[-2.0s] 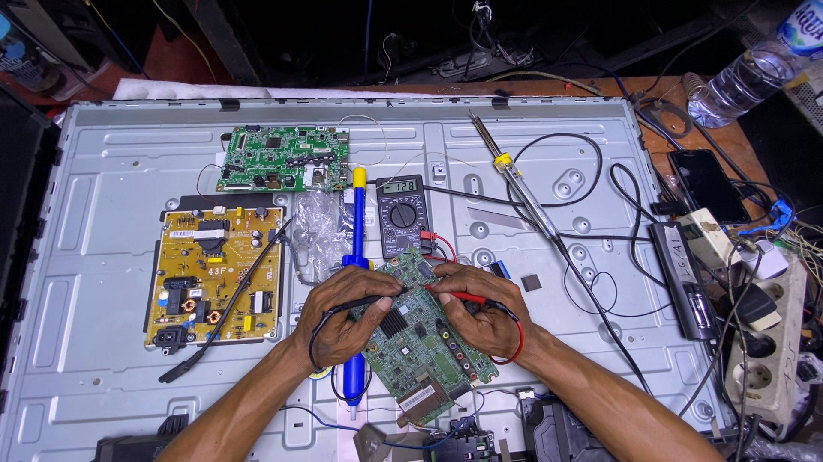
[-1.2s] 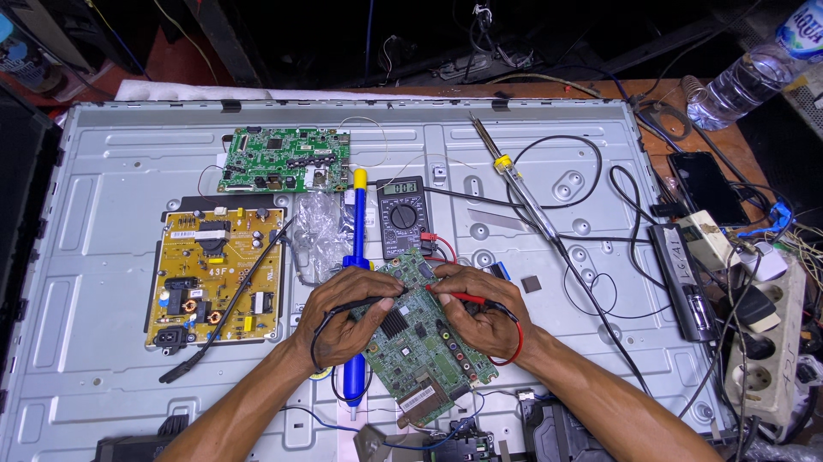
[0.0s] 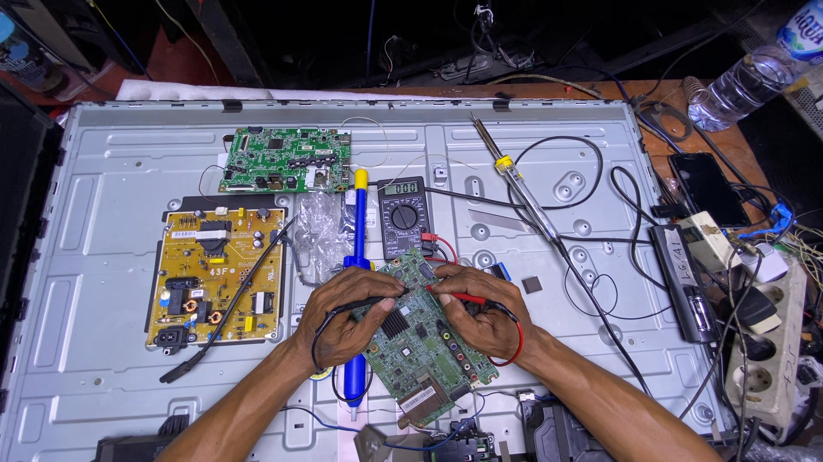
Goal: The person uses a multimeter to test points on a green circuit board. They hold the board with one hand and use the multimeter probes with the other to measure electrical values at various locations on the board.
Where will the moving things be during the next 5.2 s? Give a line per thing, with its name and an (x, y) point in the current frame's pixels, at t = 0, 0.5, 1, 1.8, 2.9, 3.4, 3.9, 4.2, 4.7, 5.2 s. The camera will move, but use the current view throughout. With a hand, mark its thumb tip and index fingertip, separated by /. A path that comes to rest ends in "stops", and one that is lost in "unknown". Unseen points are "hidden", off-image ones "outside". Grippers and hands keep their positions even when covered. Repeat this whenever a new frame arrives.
right hand: (446, 290)/(434, 293) (444, 290)/(436, 295) (444, 291)/(434, 294) (446, 291)/(437, 295) (445, 291)/(435, 294) (446, 290)/(434, 293) (445, 291)/(433, 292) (446, 290)/(434, 293) (444, 291)/(434, 293) (445, 285)/(433, 276)

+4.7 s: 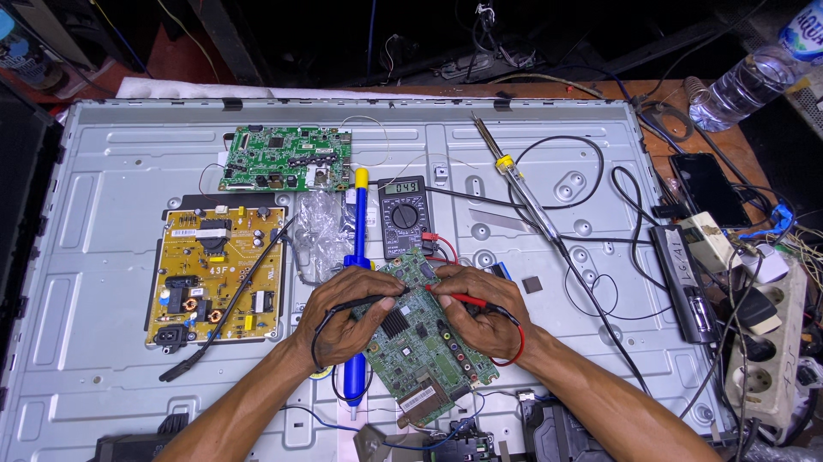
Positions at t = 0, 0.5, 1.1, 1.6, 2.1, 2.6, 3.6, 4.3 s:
green circuit board with black heatsink: (417, 343) (416, 343) (417, 345) (417, 345) (402, 322) (404, 326) (409, 331) (408, 331)
black multimeter probe: (378, 298) (369, 293) (366, 285) (370, 286) (345, 268) (351, 272) (357, 287) (364, 293)
left hand: (392, 296)/(399, 292) (383, 292)/(391, 285) (375, 284)/(385, 275) (383, 288)/(389, 277) (355, 266)/(359, 258) (360, 272)/(363, 263) (372, 285)/(376, 278) (382, 292)/(384, 286)
right hand: (444, 291)/(434, 292) (445, 284)/(434, 275) (445, 288)/(431, 278) (447, 285)/(436, 271) (447, 285)/(434, 278) (440, 300)/(436, 297) (436, 297)/(428, 291) (438, 293)/(432, 292)

